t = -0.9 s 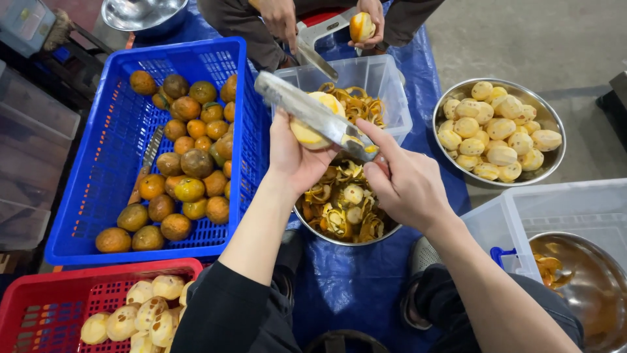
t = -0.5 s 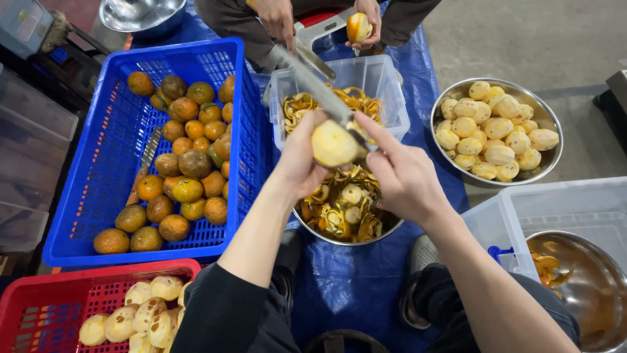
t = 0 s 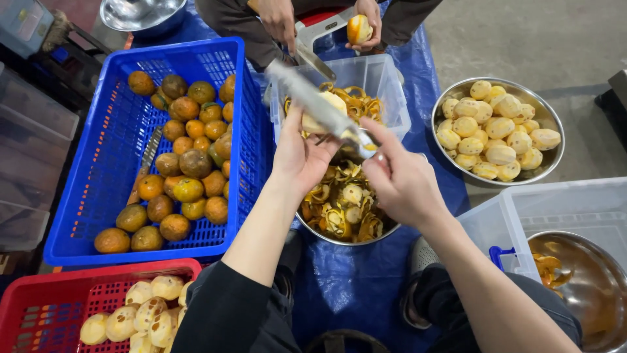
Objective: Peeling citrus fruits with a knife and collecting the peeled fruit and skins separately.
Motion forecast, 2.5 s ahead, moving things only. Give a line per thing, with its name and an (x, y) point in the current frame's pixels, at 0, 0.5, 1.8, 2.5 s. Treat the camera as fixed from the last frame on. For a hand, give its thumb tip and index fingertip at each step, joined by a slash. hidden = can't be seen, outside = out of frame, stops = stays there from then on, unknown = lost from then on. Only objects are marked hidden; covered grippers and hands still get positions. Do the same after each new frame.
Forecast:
peeled pale yellow citrus fruit: (323, 113) (338, 124) (340, 123) (283, 138)
large steel knife with red handle: (333, 119) (328, 103) (335, 109) (376, 96)
left hand: (299, 92)/(318, 101) (324, 103)/(329, 104) (366, 146)/(343, 93) (286, 165)/(270, 93)
right hand: (371, 162)/(365, 118) (360, 159)/(356, 110) (372, 153)/(363, 111) (396, 134)/(387, 107)

